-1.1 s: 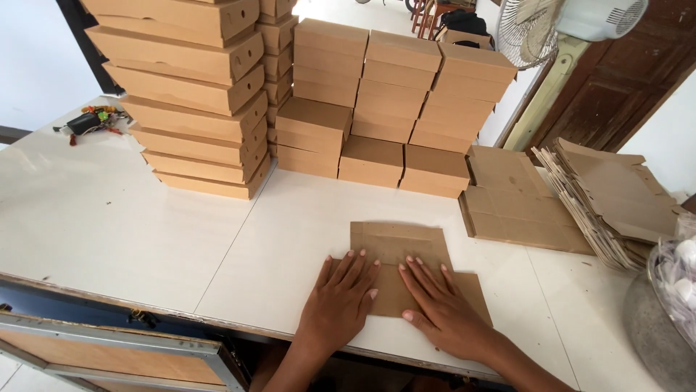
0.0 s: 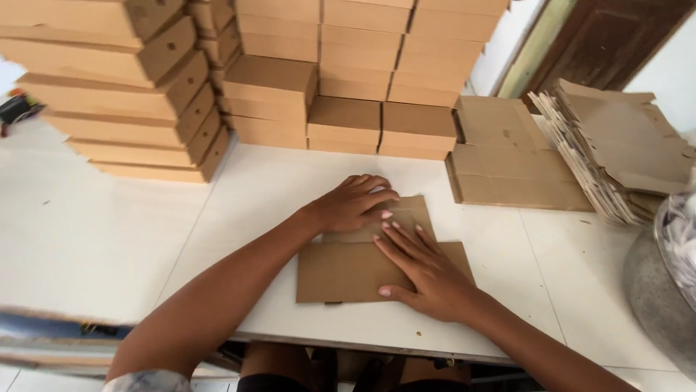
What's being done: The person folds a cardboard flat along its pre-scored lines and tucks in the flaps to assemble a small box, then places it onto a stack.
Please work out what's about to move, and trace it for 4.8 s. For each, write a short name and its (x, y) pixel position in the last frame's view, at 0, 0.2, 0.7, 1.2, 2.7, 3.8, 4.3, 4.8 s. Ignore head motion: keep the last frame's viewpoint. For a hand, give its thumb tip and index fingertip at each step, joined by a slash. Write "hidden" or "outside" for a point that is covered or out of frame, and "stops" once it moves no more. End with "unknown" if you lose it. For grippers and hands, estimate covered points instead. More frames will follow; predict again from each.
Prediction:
brown pre-scored cardboard box flat: (381, 257) (390, 251) (400, 247) (388, 243) (397, 262) (394, 254) (392, 258) (397, 250)
left hand: (387, 214)/(397, 199) (391, 212)/(405, 195) (392, 210)/(401, 196) (386, 218)/(389, 182) (359, 197)/(361, 175) (353, 190)/(342, 185) (352, 191)/(345, 184) (376, 176)/(378, 197)
right hand: (377, 291)/(369, 238) (386, 281)/(369, 246) (382, 341)/(352, 294) (395, 292)/(398, 227) (387, 325)/(391, 313) (400, 203)/(401, 175) (397, 205)/(396, 177) (428, 182)/(421, 182)

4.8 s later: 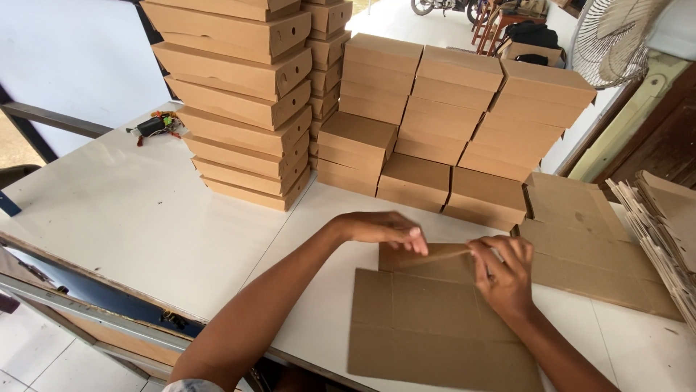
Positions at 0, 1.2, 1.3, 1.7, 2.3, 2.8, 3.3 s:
left hand: (427, 233)/(424, 253) (449, 285)/(438, 246) (451, 285)/(439, 244) (450, 284)/(443, 243) (438, 286)/(436, 243) (425, 291)/(427, 253) (397, 237)/(436, 226)
right hand: (476, 249)/(468, 247) (454, 267)/(449, 241) (449, 276)/(441, 248) (456, 266)/(460, 239) (447, 274)/(456, 239) (453, 294)/(456, 252) (471, 292)/(498, 258)

